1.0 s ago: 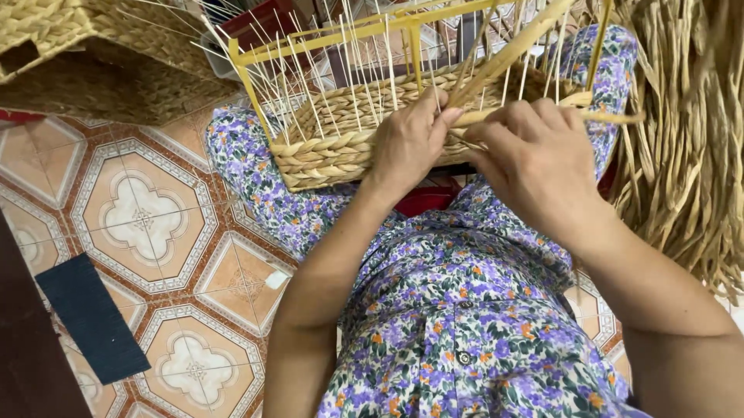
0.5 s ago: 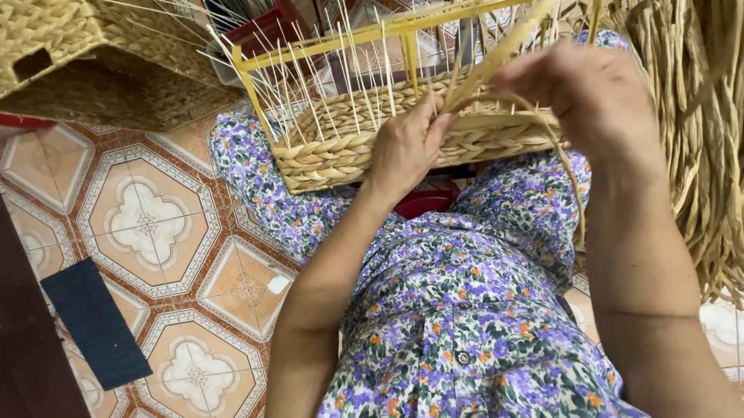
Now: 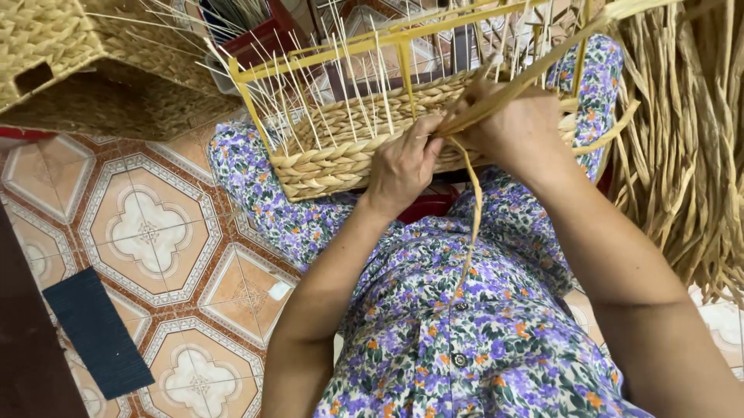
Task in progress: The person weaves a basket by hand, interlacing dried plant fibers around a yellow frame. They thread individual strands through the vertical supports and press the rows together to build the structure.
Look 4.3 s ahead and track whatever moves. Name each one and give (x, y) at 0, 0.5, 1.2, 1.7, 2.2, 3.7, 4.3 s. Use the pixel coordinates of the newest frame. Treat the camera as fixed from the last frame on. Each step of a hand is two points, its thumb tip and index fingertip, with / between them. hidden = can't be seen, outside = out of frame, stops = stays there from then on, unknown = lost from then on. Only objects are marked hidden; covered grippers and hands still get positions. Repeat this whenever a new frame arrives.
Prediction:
dried plant fiber strand: (478, 200) (443, 186) (495, 223) (502, 215) (487, 146) (538, 184) (499, 148)
dried plant fiber strand: (541, 67) (507, 74) (624, 104) (613, 146) (648, 163) (529, 123) (554, 124)
left hand: (440, 135)/(437, 118) (443, 140)/(440, 122) (462, 131)/(474, 115) (460, 130)/(452, 110) (462, 124)/(465, 117) (468, 110)/(478, 113) (465, 114)/(468, 96)
right hand: (452, 113)/(478, 112) (459, 117)/(460, 114) (482, 132)/(503, 119) (489, 126)/(520, 114) (498, 160)/(506, 154) (545, 129)/(566, 121) (498, 167)/(518, 149)

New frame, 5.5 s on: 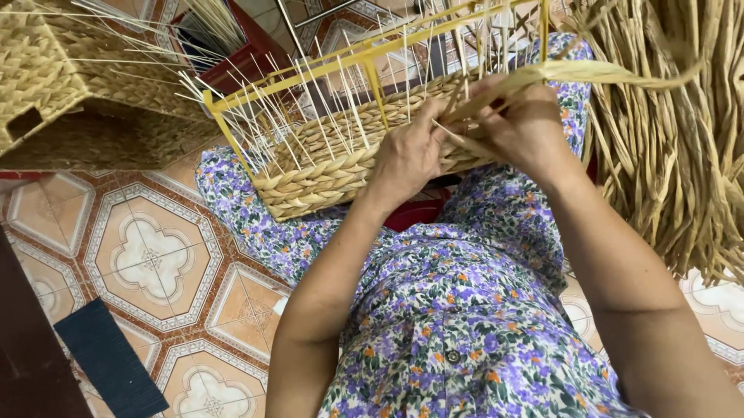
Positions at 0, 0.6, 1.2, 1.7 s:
dried plant fiber strand: (546, 72) (639, 127) (510, 124) hidden
dried plant fiber strand: (471, 144) (504, 181) (482, 156) (527, 64)
left hand: (448, 123)/(448, 116) (461, 127)/(468, 116) (444, 127)/(444, 103) (473, 115)/(465, 112)
right hand: (479, 103)/(472, 99) (487, 131)/(504, 102) (500, 164)/(514, 153) (502, 124)/(502, 115)

